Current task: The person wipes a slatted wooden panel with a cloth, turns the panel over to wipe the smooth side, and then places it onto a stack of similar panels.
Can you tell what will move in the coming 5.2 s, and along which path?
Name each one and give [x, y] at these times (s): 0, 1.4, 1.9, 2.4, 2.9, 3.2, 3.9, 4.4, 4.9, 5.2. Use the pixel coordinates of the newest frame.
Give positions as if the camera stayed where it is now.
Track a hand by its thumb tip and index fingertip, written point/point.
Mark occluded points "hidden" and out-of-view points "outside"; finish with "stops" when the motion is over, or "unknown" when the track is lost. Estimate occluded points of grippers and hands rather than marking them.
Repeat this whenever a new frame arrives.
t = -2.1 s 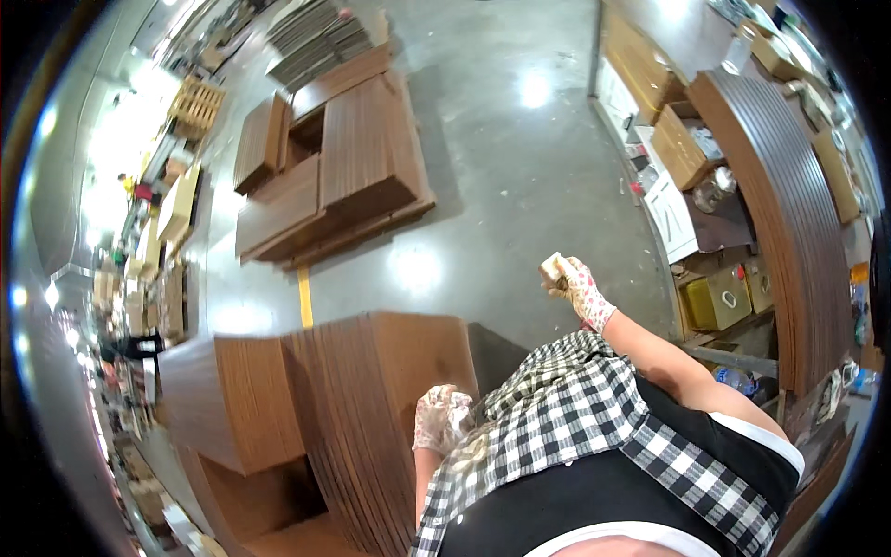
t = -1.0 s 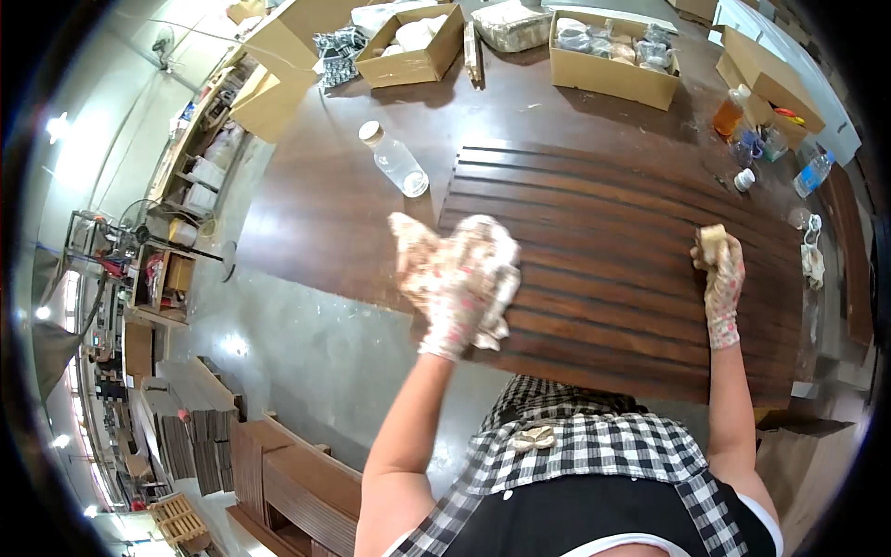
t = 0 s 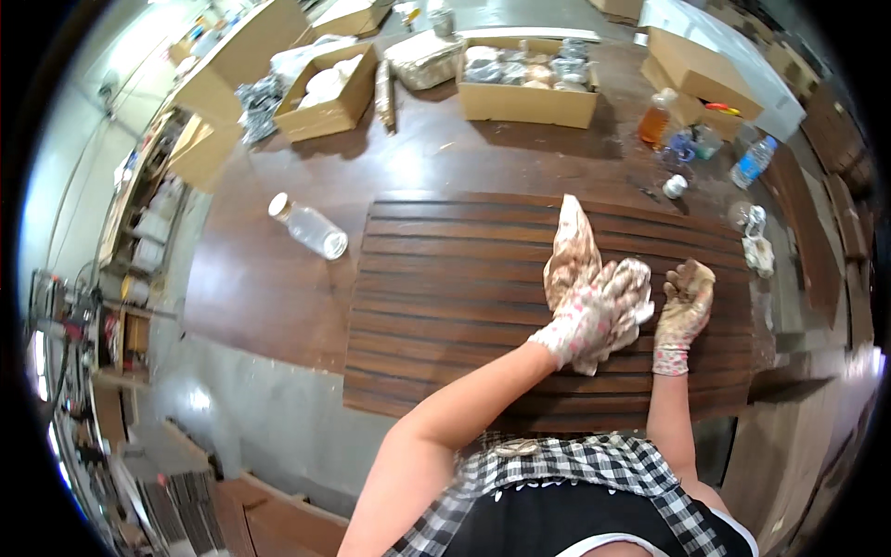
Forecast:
stained white cloth: [592, 285] [500, 328] [496, 335] [426, 313] [394, 238] [356, 396] [367, 358] [373, 369] [461, 316] [492, 291]
small yellowish sanding sponge: hidden [336, 374] [350, 272] [477, 165] [477, 167] [443, 179] [406, 201] [563, 193] [597, 196] [715, 186]
left hand: [624, 326]/[640, 292] [542, 372]/[554, 351] [547, 378]/[547, 333] [463, 338]/[467, 294] [391, 224]/[386, 197] [348, 396]/[338, 368] [368, 353]/[354, 322] [373, 361]/[364, 331] [460, 306]/[457, 274] [504, 281]/[518, 254]
right hand: [709, 280]/[696, 265] [345, 384]/[326, 368] [351, 275]/[342, 263] [481, 160]/[492, 153] [482, 162]/[492, 155] [447, 177]/[456, 167] [401, 202]/[405, 188] [561, 194]/[558, 183] [595, 201]/[592, 187] [714, 185]/[717, 182]

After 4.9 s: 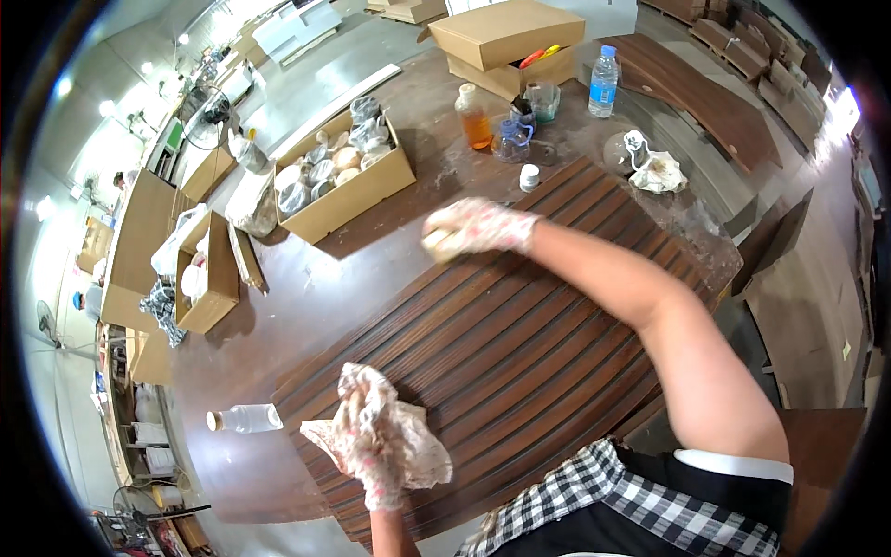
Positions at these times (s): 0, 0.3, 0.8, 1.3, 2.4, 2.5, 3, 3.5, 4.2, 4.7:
stained white cloth: [383, 429] [399, 391] [555, 204] [369, 357] [385, 302] [414, 296] [416, 323] [403, 312] [332, 393] [348, 346]
small yellowish sanding sponge: [439, 244] [570, 122] [598, 150] [613, 148] [680, 364] [687, 378] [700, 372] [666, 411] [577, 448] [501, 443]
slatted brown wooden panel: [508, 348] [508, 348] [508, 348] [508, 348] [501, 315] [512, 323] [504, 329] stops
left hand: [377, 421]/[360, 397] [407, 373]/[403, 345] [581, 185]/[580, 166] [368, 338]/[361, 318] [385, 274]/[382, 264] [416, 265]/[407, 263] [429, 287]/[430, 270] [411, 282]/[403, 281] [344, 375]/[348, 351] [346, 336]/[338, 320]
right hand: [437, 253]/[431, 236] [567, 123]/[570, 115] [609, 145]/[605, 143] [620, 143]/[618, 135] [683, 371]/[692, 355] [688, 384]/[700, 369] [691, 380]/[712, 362] [657, 417]/[679, 405] [570, 457]/[591, 442] [496, 450]/[510, 440]

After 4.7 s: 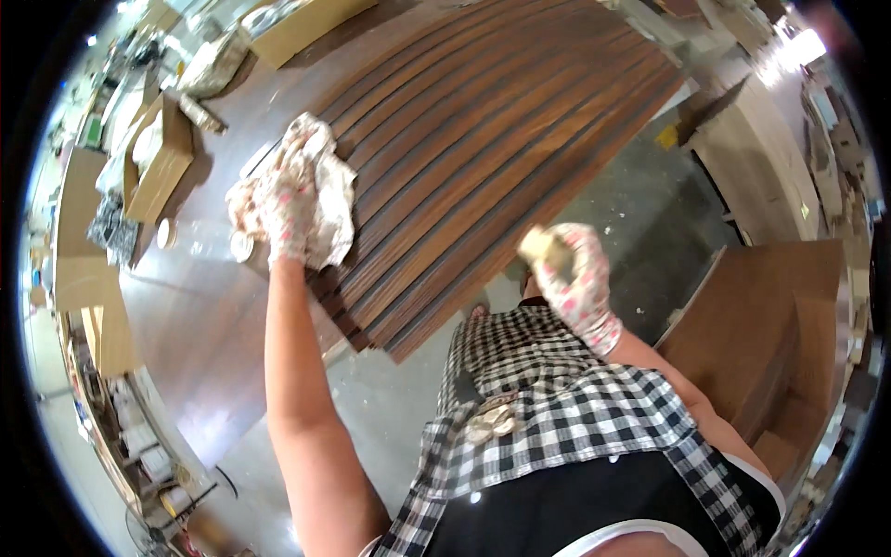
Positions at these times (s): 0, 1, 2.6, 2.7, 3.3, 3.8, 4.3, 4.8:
stained white cloth: [303, 188] [314, 182] [305, 199] [307, 193] [634, 109] [621, 142] [364, 463] [142, 308]
small yellowish sanding sponge: [542, 246] [423, 371] [695, 115] [705, 98] [620, 31] [630, 36] [636, 29] [493, 52]
slatted brown wooden panel: [466, 153] [466, 153] [466, 153] [466, 153] [466, 153] [466, 153] [475, 175] [483, 187]
left hand: [300, 171]/[290, 157] [325, 160]/[318, 128] [312, 167]/[314, 133] [307, 163]/[304, 132] [680, 164]/[688, 125] [680, 187]/[675, 147] [351, 453]/[320, 445] [126, 289]/[109, 277]
right hand: [535, 262]/[554, 236] [432, 383]/[410, 361] [689, 125]/[699, 110] [704, 102]/[712, 93] [631, 22]/[612, 28] [641, 27]/[626, 32] [637, 20]/[625, 23] [498, 40]/[488, 43]

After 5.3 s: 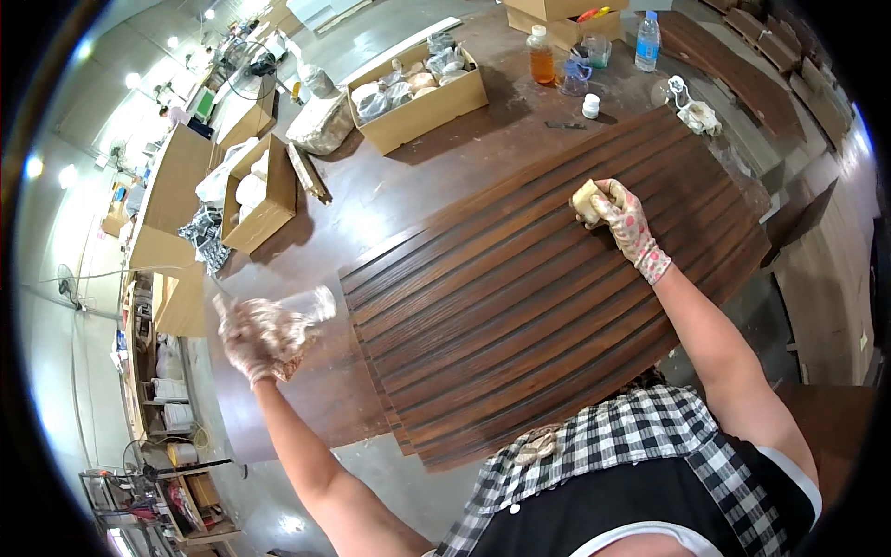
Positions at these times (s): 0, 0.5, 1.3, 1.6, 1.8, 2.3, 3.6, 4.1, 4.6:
stained white cloth: [276, 334] [290, 333] [401, 162] [452, 271] [463, 266] [511, 227] [389, 280] [476, 256] [452, 267]
small yellowish sanding sponge: [586, 201] [587, 205] [572, 218] [658, 122] [675, 112] [672, 113] [689, 121] [687, 119] [676, 117]
clear plastic bottle with white cap: [299, 308] [259, 292] [441, 158] stops
left hand: [247, 305]/[239, 296] [287, 320]/[256, 308] [392, 141]/[386, 121] [448, 250]/[442, 226] [476, 250]/[472, 220] [523, 219]/[515, 190] [388, 249]/[371, 241] [485, 243]/[475, 213] [477, 256]/[481, 231]
right hand: [598, 195]/[592, 188] [591, 200]/[586, 189] [575, 218]/[571, 206] [660, 123]/[660, 116] [676, 111]/[680, 109] [676, 110]/[680, 107] [693, 120]/[698, 116] [690, 117]/[694, 114] [678, 116]/[683, 112]

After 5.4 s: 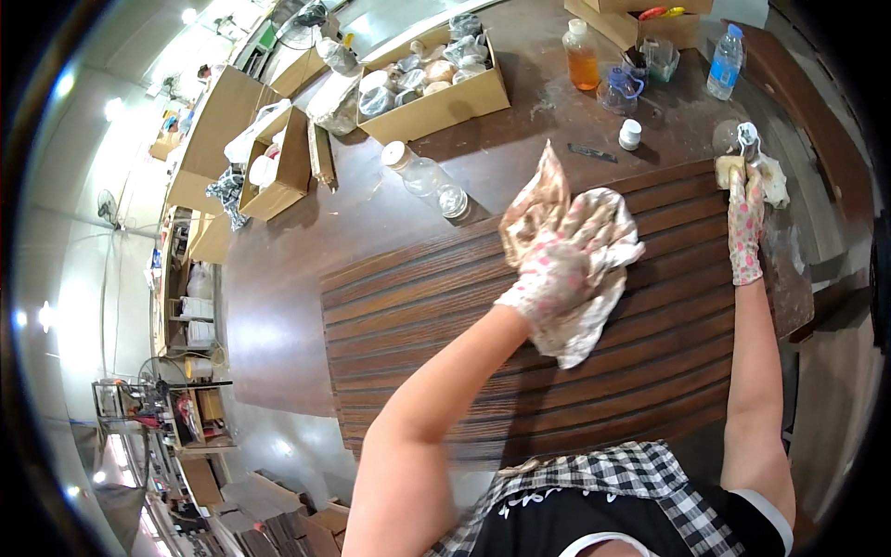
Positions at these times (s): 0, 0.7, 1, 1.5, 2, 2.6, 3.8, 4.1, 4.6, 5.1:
stained white cloth: [574, 258] [644, 231] [648, 254] [636, 345] [410, 360] [338, 417] [595, 355] [387, 334] [327, 319] [300, 330]
small yellowish sanding sponge: [729, 171] [741, 170] [778, 201] [758, 164] [749, 165] stops
slatted brown wooden panel: [536, 327] [536, 327] [536, 327] [536, 327] [536, 327] [500, 317] [508, 316] [508, 316] [542, 301] [544, 290]
left hand: [593, 270]/[605, 225] [662, 242]/[679, 202] [664, 270]/[691, 242] [651, 404]/[677, 363] [430, 336]/[418, 309] [320, 398]/[311, 384] [603, 376]/[613, 342] [419, 340]/[417, 314] [331, 316]/[331, 301] [285, 319]/[280, 298]
right hand: [736, 167]/[742, 159] [750, 174]/[745, 164] [775, 196]/[780, 191] [757, 177]/[770, 163] [729, 237]/[743, 215] [747, 216]/[756, 201] [740, 233]/[751, 218] [741, 234]/[753, 220] [746, 209]/[750, 213] [774, 200]/[778, 186]

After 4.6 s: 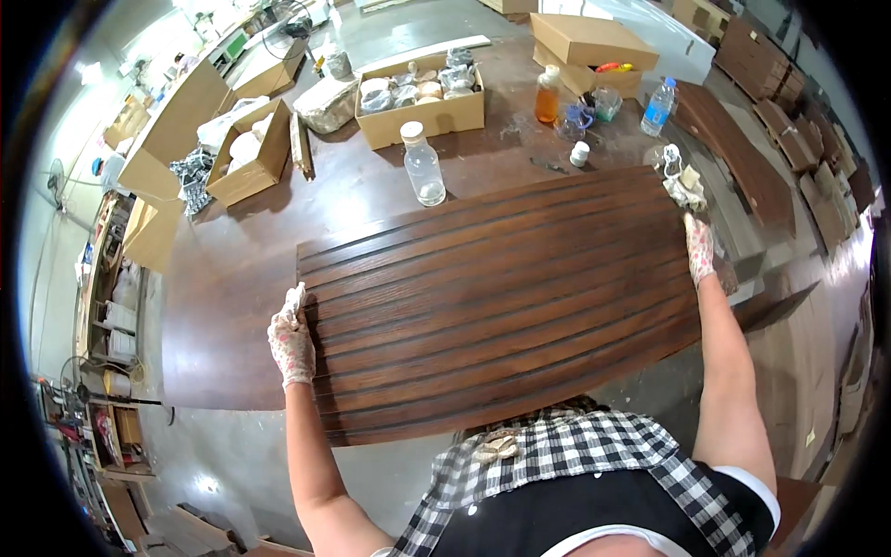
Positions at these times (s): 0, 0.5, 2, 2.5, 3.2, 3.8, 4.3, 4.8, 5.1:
stained white cloth: [292, 309] [268, 310] [551, 272] [599, 250] [569, 255] [530, 285] [527, 299] [556, 278] [384, 307]
clear plastic bottle with white cap: [422, 166] [422, 166] [400, 141] [511, 265] [491, 268] [289, 349] [299, 348] [267, 388] [244, 352]
left hand: [298, 306]/[298, 290] [254, 292]/[251, 270] [406, 139]/[394, 127] [500, 313]/[488, 242] [492, 280]/[493, 235] [323, 346]/[269, 347] [335, 347]/[285, 351] [293, 373]/[247, 374] [261, 350]/[216, 333]
right hand: [686, 215]/[688, 221] [711, 196]/[713, 188] [526, 273]/[519, 243] [618, 236]/[605, 220] [580, 237]/[562, 229] [520, 293]/[496, 275] [517, 313]/[494, 292] [541, 285]/[530, 259] [395, 302]/[369, 275]

